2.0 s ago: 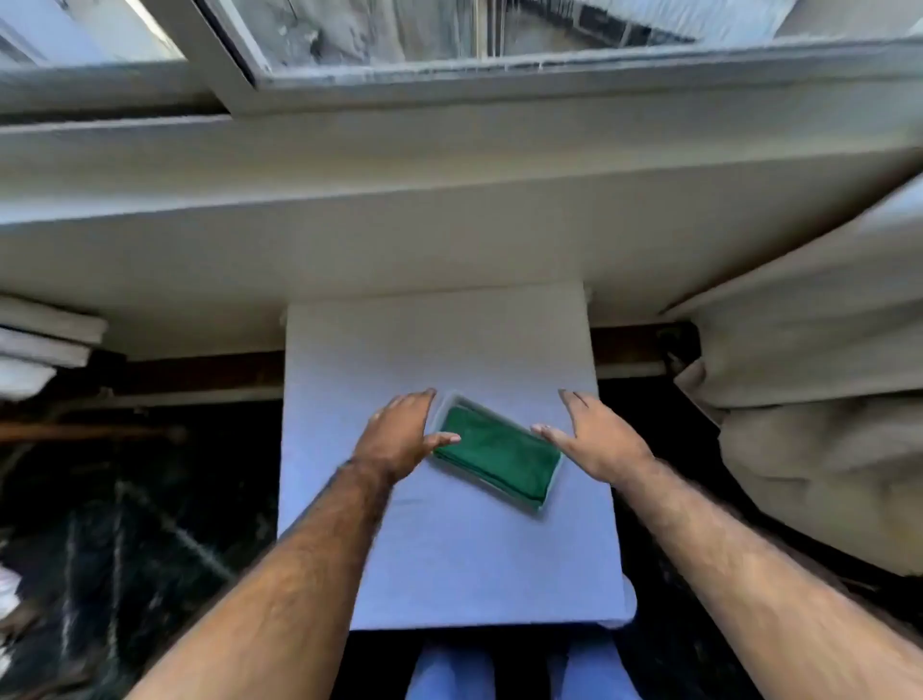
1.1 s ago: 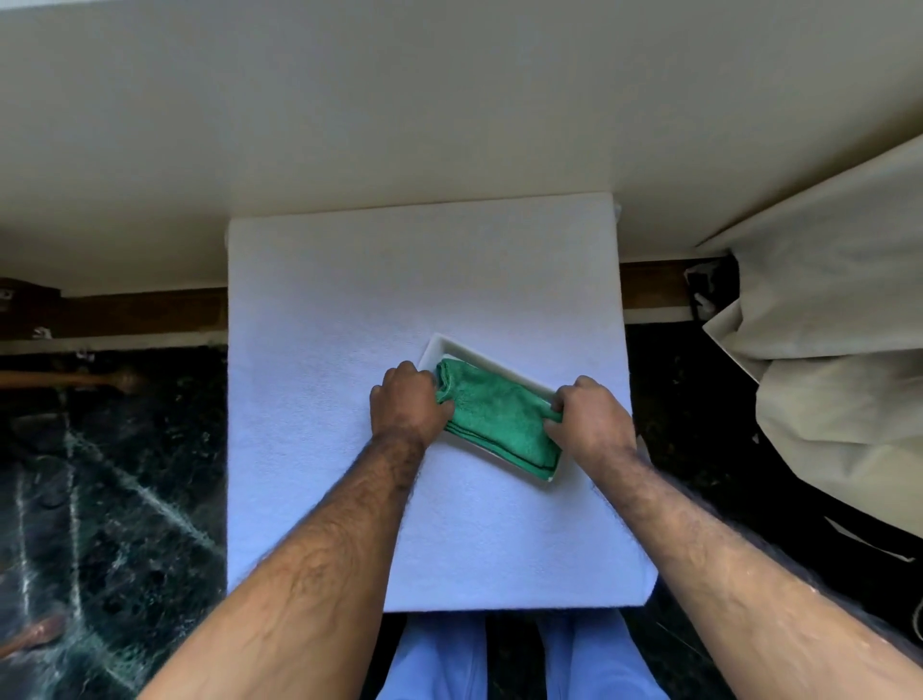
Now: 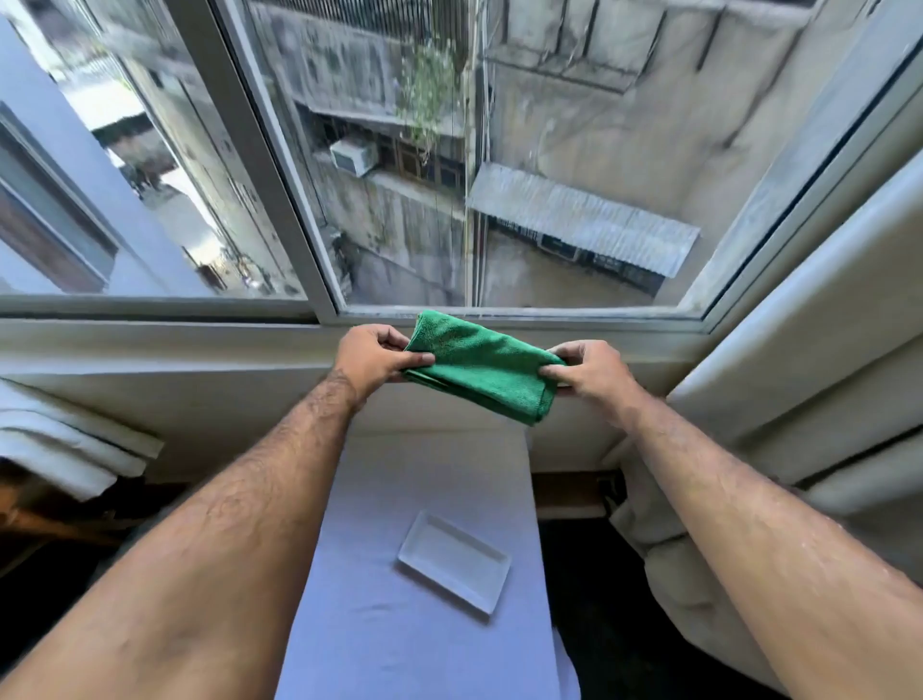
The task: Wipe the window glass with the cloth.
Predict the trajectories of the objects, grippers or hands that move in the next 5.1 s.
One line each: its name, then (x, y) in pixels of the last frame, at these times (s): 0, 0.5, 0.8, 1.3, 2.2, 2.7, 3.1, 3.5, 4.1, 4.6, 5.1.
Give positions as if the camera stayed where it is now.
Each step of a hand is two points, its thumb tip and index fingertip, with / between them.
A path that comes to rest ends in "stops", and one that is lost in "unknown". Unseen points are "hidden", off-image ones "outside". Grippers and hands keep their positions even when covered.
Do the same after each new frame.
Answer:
folded green cloth: (482, 367) (525, 90) outside outside outside outside outside outside outside outside outside
left hand: (428, 369)/(407, 357) (431, 95)/(405, 66) outside outside outside unknown
right hand: (544, 380)/(537, 368) (618, 131)/(612, 123) outside outside outside outside outside outside outside outside outside

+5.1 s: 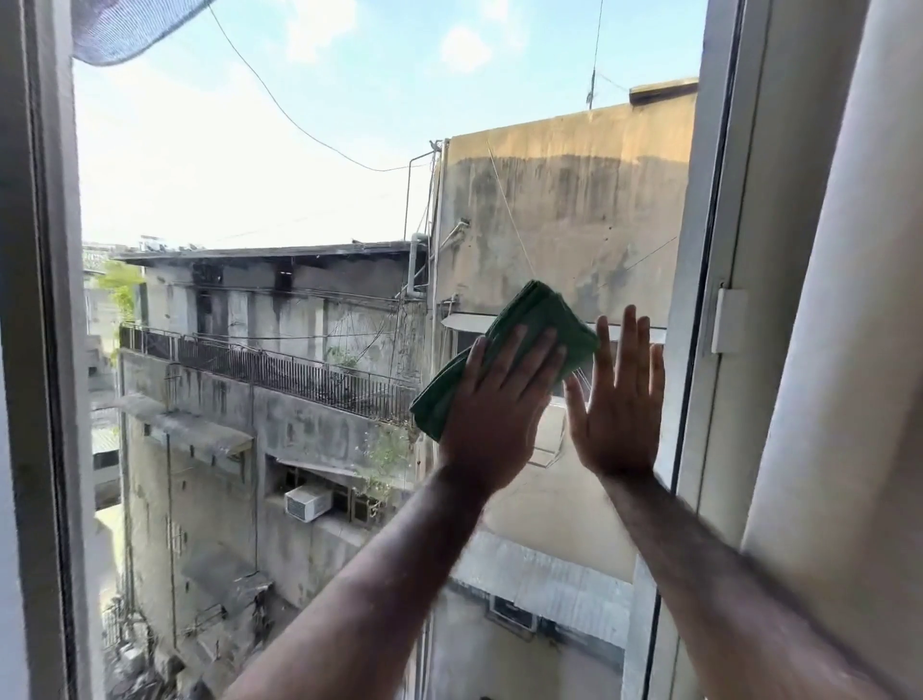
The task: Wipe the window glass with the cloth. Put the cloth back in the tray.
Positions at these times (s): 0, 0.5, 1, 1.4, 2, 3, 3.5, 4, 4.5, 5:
folded green cloth: (502, 367) (406, 302) (506, 399) (492, 339) (339, 305) (386, 406) (223, 335) (260, 379) (260, 378) (282, 397)
left hand: (541, 390)/(551, 339) (446, 308)/(432, 259) (537, 431)/(553, 382) (530, 364)/(529, 311) (382, 306)/(355, 257) (422, 433)/(418, 379) (284, 317)/(225, 286) (247, 344)/(262, 319) (229, 336)/(243, 296) (231, 367)/(222, 352)
right hand: (573, 366)/(616, 316) (617, 366)/(658, 327) (632, 373)/(666, 332) (628, 367)/(668, 329) (615, 367)/(664, 332) (578, 381)/(607, 331) (577, 379)/(604, 331) (577, 381)/(606, 331) (573, 379)/(601, 331) (311, 451)/(321, 432)

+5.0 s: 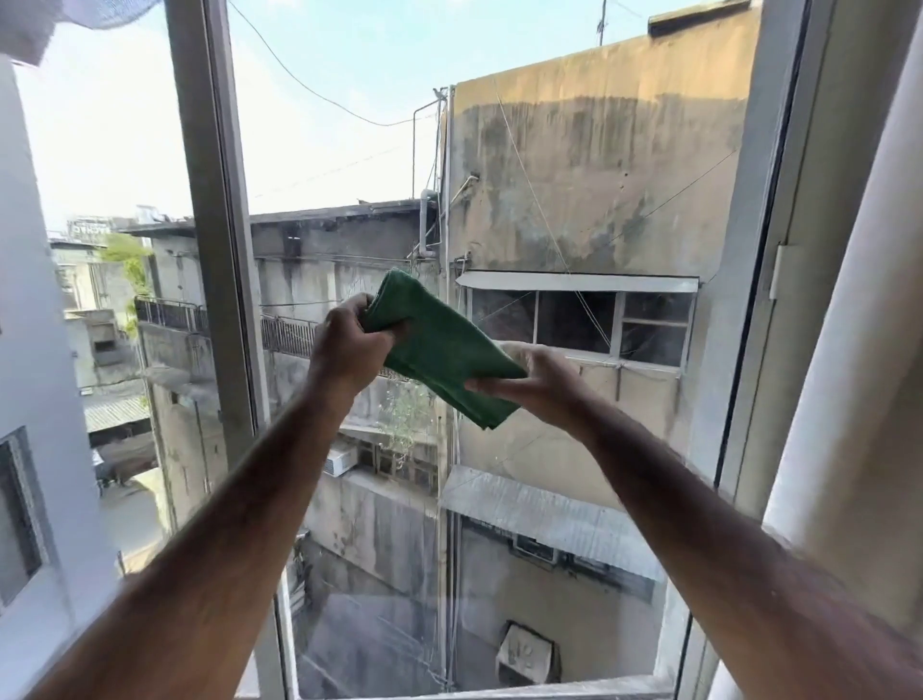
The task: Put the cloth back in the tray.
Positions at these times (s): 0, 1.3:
folded green cloth: (441, 348) outside
left hand: (401, 327)/(391, 316) outside
right hand: (469, 387)/(471, 373) outside

